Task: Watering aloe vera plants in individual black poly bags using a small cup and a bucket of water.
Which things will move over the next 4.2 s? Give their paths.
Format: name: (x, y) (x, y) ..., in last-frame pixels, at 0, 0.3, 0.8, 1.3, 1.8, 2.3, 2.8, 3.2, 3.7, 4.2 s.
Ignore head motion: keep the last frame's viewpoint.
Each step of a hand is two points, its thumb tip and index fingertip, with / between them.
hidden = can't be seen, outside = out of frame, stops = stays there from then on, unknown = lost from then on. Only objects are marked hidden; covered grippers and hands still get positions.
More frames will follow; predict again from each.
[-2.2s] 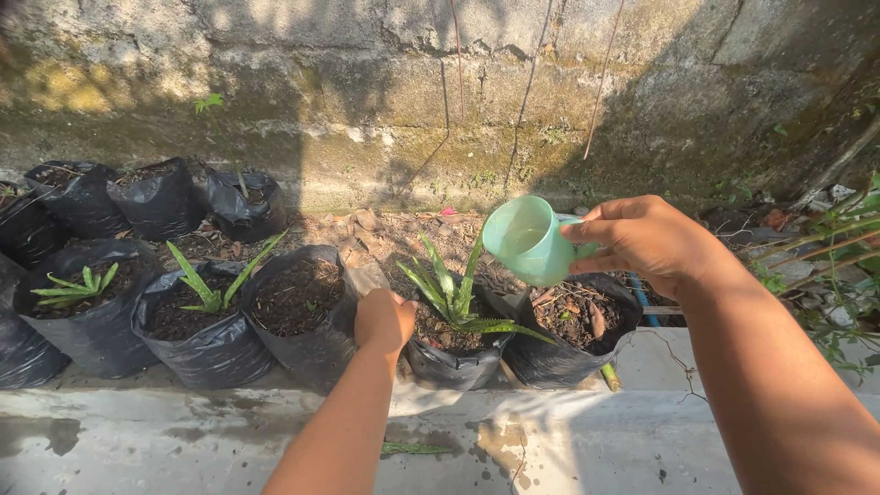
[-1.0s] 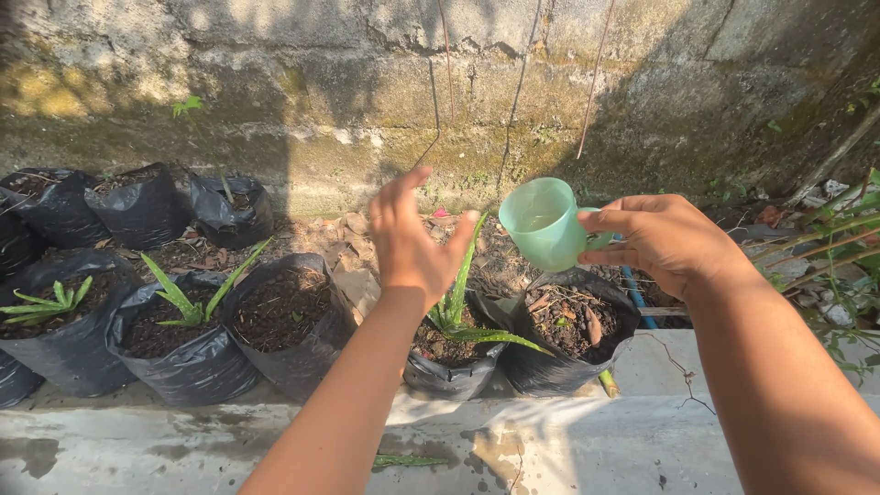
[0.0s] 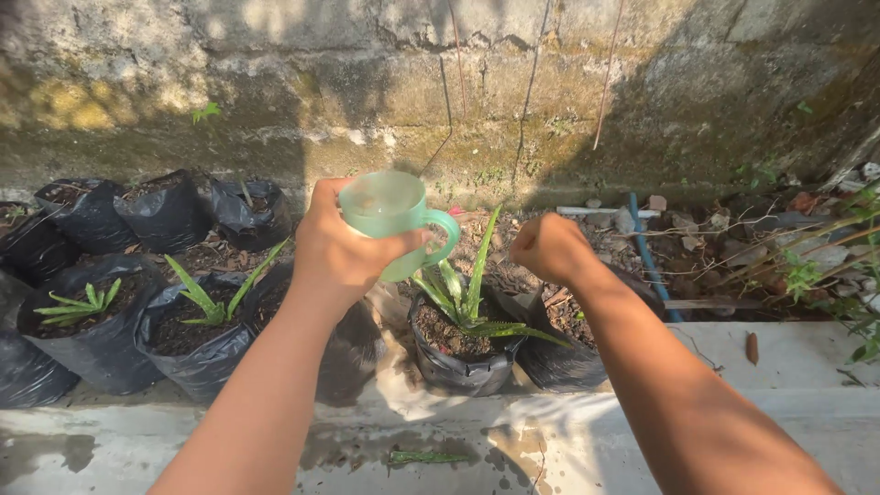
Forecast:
translucent green plastic cup: (386, 224) (375, 222) (376, 242) (384, 248) (415, 252) (443, 245) (465, 216) (475, 246) (479, 253) (544, 225)
left hand: (424, 238)/(357, 190) (415, 235)/(349, 186) (410, 258)/(358, 210) (414, 270)/(366, 214) (435, 282)/(404, 216) (470, 281)/(440, 209) (497, 227)/(443, 173) (454, 213)/(467, 208) (459, 219)/(480, 222) (446, 302)/(462, 270)
right hand: (515, 258)/(518, 250) (495, 285)/(507, 277) (497, 276)/(480, 269) (498, 282)/(489, 265) (491, 176)/(493, 168) (460, 236)/(456, 234) (521, 197)/(511, 229) (519, 227)/(518, 254) (531, 218)/(532, 246) (570, 198)/(584, 223)

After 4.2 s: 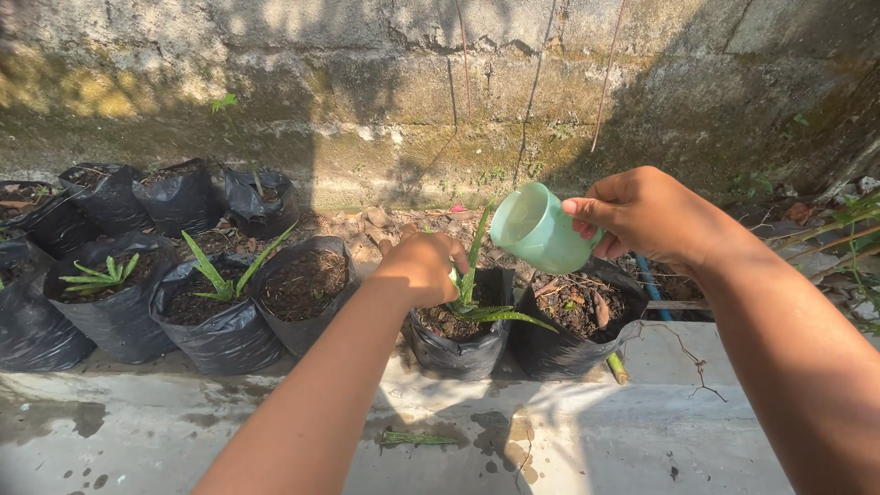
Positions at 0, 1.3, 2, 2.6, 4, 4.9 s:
translucent green plastic cup: (542, 231) (667, 257) (611, 246) (550, 230) (543, 238) (566, 244)
left hand: (449, 301)/(465, 272) (554, 302)/(567, 294) (654, 278)/(633, 219) (589, 248)/(544, 202) (581, 259)/(539, 205) (583, 286)/(558, 213)
right hand: (566, 206)/(579, 230) (685, 238)/(707, 250) (672, 223)/(673, 257) (616, 303)/(601, 302) (576, 332)/(577, 302) (602, 223)/(609, 205)

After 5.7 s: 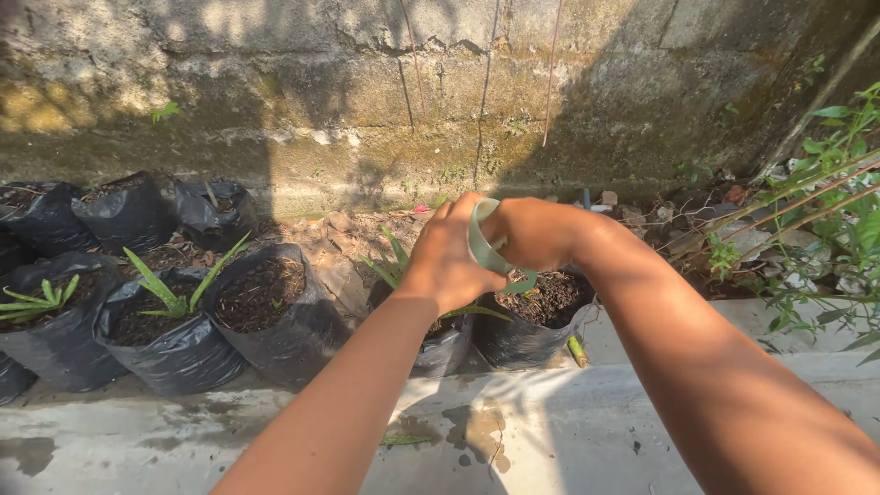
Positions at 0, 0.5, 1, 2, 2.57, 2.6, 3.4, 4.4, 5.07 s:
translucent green plastic cup: (485, 241) (470, 215) (572, 206) (589, 221) (585, 230) (587, 231) (623, 238) (504, 199) (462, 227)
left hand: (510, 284)/(494, 212) (506, 234)/(453, 188) (480, 222)/(457, 189) (480, 240)/(473, 224) (479, 237)/(471, 221) (479, 236)/(471, 221) (464, 233)/(456, 216) (392, 232)/(382, 236) (428, 277)/(424, 277)
right hand: (510, 260)/(483, 260) (518, 203)/(516, 237) (593, 185)/(588, 211) (599, 204)/(597, 223) (610, 203)/(604, 226) (608, 207)/(604, 228) (632, 220)/(634, 235) (527, 170)/(519, 199) (485, 198)/(477, 226)

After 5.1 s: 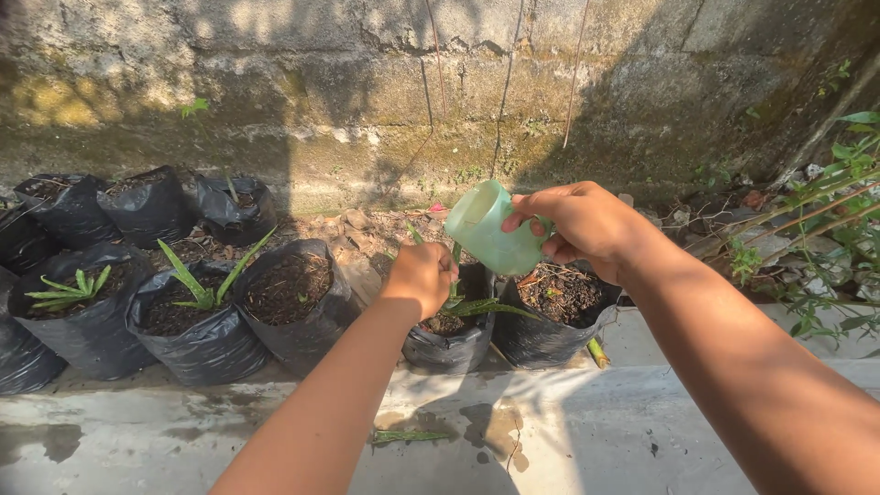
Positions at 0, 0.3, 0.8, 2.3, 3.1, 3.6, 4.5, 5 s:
translucent green plastic cup: (495, 228) (516, 232) (527, 251) (522, 245) (553, 221) (516, 193) (527, 194) (482, 190)
left hand: (456, 277)/(451, 277) (457, 290)/(458, 279) (455, 303)/(451, 306) (478, 293)/(474, 281) (435, 252)/(435, 215) (476, 232)/(473, 224) (406, 245)/(397, 219) (425, 243)/(433, 233)
right hand: (519, 201)/(509, 228) (546, 204)/(534, 233) (533, 237)/(534, 260) (541, 225)/(533, 247) (575, 199)/(566, 224) (523, 187)/(530, 204) (550, 168)/(541, 192) (490, 179)/(494, 195)

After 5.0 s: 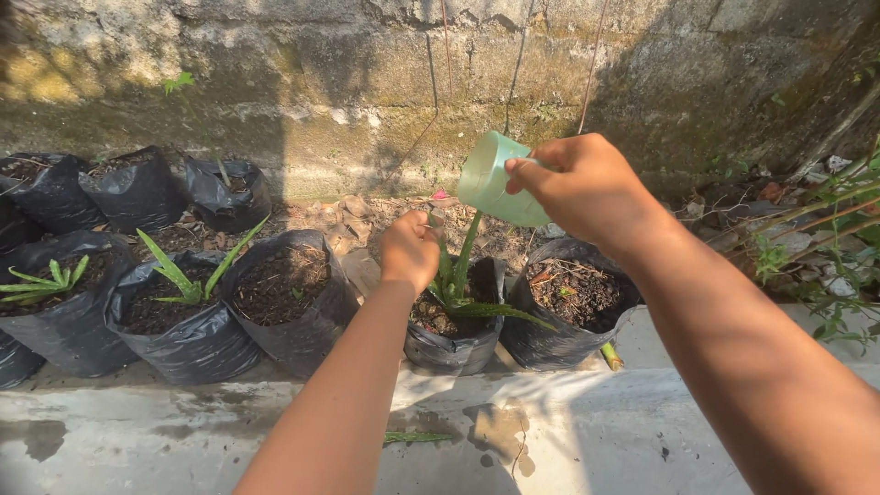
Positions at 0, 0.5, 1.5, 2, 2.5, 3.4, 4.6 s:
translucent green plastic cup: (502, 180) (497, 194) (488, 204) (489, 193) (367, 206) (357, 213) (338, 209)
left hand: (432, 234)/(441, 222) (444, 229)/(447, 226) (425, 254)/(435, 248) (392, 231)/(399, 227) (279, 253)/(275, 247) (261, 248)/(271, 239) (315, 258)/(308, 261)
right hand: (512, 168)/(515, 185) (510, 170)/(506, 194) (486, 205)/(502, 209) (507, 166)/(506, 194) (370, 198)/(388, 197) (375, 193)/(376, 216) (330, 230)/(349, 213)

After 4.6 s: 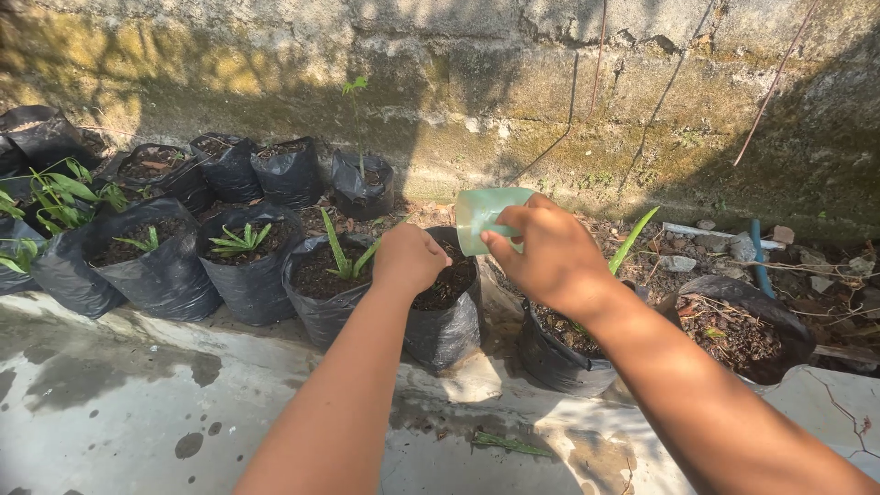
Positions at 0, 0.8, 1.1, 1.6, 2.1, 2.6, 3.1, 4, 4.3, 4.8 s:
translucent green plastic cup: (494, 220) (490, 213) (480, 206) (432, 204) (342, 204) (295, 8) outside hidden hidden hidden
left hand: (446, 262)/(438, 264) (445, 262)/(437, 261) (452, 248)/(433, 256) (458, 241)/(419, 180) (386, 235)/(309, 185) outside/(111, 30) unknown
right hand: (486, 238)/(500, 225) (485, 248)/(492, 229) (482, 233)/(492, 214) (471, 212)/(449, 224) (390, 218)/(376, 234) (348, 10)/(336, 54) outside unknown

